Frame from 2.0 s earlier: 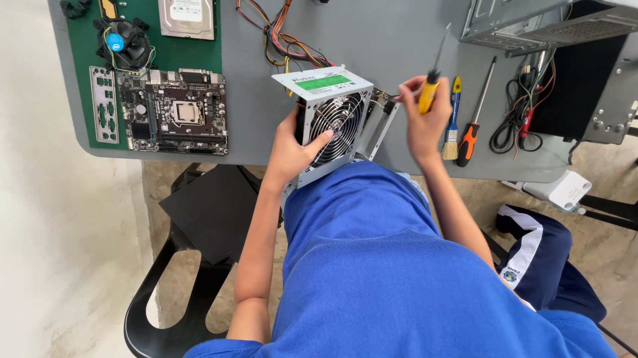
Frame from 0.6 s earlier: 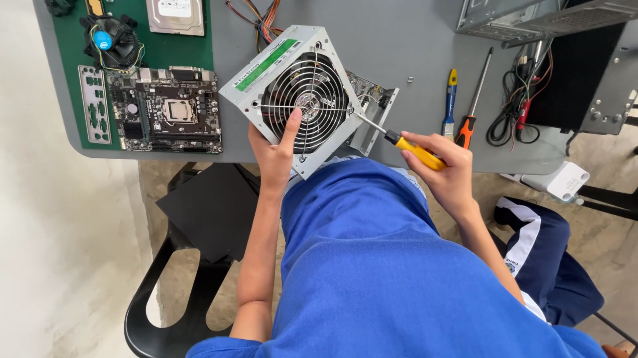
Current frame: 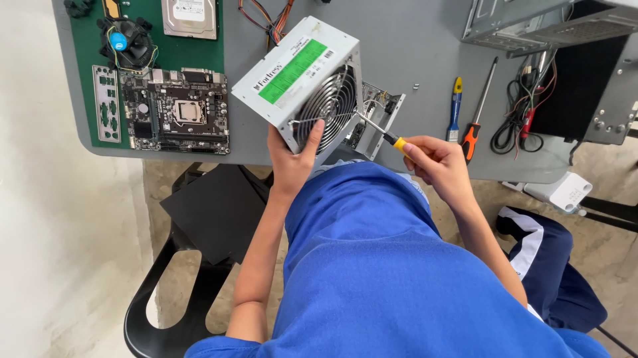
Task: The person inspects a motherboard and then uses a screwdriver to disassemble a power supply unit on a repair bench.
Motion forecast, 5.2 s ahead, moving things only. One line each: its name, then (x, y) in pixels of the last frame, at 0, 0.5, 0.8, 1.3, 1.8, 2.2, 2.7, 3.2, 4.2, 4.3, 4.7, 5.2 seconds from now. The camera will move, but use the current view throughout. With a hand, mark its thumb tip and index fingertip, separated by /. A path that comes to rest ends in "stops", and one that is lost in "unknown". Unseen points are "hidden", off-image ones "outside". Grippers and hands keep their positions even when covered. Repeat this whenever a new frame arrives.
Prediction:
power supply cover with fan and green label: (304, 92) (330, 72) (331, 71) (326, 73) (321, 77) (320, 85) (329, 84) (313, 98) (317, 91) (316, 87) (312, 84) (296, 80)
yellow-handled screwdriver: (394, 140) (390, 142) (396, 140) (397, 142) (405, 135) (422, 135) (389, 95) (444, 70) (417, 117) (400, 151) (376, 167) (373, 169)
left hand: (320, 123)/(292, 93) (334, 114)/(318, 87) (338, 116)/(322, 92) (334, 105)/(317, 76) (331, 103)/(307, 70) (326, 103)/(299, 70) (348, 111)/(322, 85) (321, 114)/(289, 91) (311, 98)/(280, 79) (314, 97)/(283, 78) (316, 98)/(284, 77) (313, 115)/(276, 97)
right hand: (407, 146)/(399, 143) (409, 158)/(398, 150) (413, 139)/(400, 137) (394, 153)/(403, 125) (426, 138)/(413, 131) (415, 137)/(426, 139) (380, 106)/(384, 115) (430, 80)/(431, 81) (415, 137)/(426, 105) (400, 168)/(406, 146) (377, 175)/(381, 163) (387, 170)/(376, 175)

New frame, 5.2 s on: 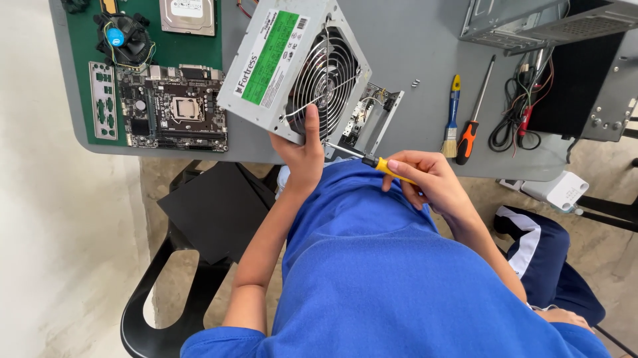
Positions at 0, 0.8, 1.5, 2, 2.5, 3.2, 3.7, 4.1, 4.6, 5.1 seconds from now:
power supply cover with fan and green label: (299, 74) (289, 64) (293, 67) (295, 56) (305, 39) (344, 7) outside (356, 9) (348, 16) (341, 13)
yellow-handled screwdriver: (377, 163) (375, 161) (379, 158) (375, 158) (380, 151) (404, 139) (409, 134) (422, 140) (406, 152) (403, 150)
left hand: (316, 110)/(279, 91) (303, 99)/(268, 86) (312, 105)/(278, 92) (334, 107)/(304, 86) (328, 74)/(291, 53) (364, 50)/(331, 24) (373, 44)/(335, 14) (364, 46)/(327, 19) (360, 49)/(318, 17) (357, 63)/(313, 32)
right hand: (390, 164)/(379, 170) (380, 169)/(380, 155) (389, 164)/(382, 159) (387, 155)/(376, 173) (400, 156)/(388, 149) (407, 153)/(399, 137) (422, 150)/(417, 126) (427, 163)/(426, 136) (413, 166)/(410, 141) (415, 164)/(406, 144)

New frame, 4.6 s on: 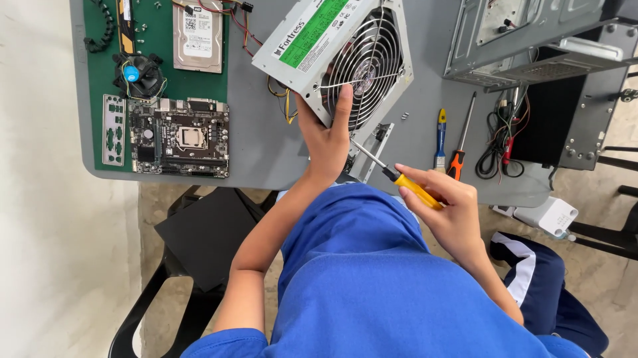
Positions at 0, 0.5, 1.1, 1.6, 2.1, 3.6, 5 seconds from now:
power supply cover with fan and green label: (341, 62) (335, 59) (343, 63) (336, 74) (326, 80) (339, 102) outside
yellow-handled screwdriver: (396, 178) (393, 177) (382, 180) (386, 177) (387, 175) (352, 151) (416, 177)
left hand: (352, 89)/(315, 62) (349, 100)/(311, 74) (360, 118)/(332, 89) (349, 112)/(324, 92) (343, 112)/(312, 90) (332, 111)/(305, 99) outside
right hand: (403, 191)/(399, 168) (404, 189)/(396, 171) (395, 189)/(382, 178) (406, 176)/(407, 144) (389, 193)/(405, 159) (347, 164)/(353, 159) (403, 184)/(404, 189)

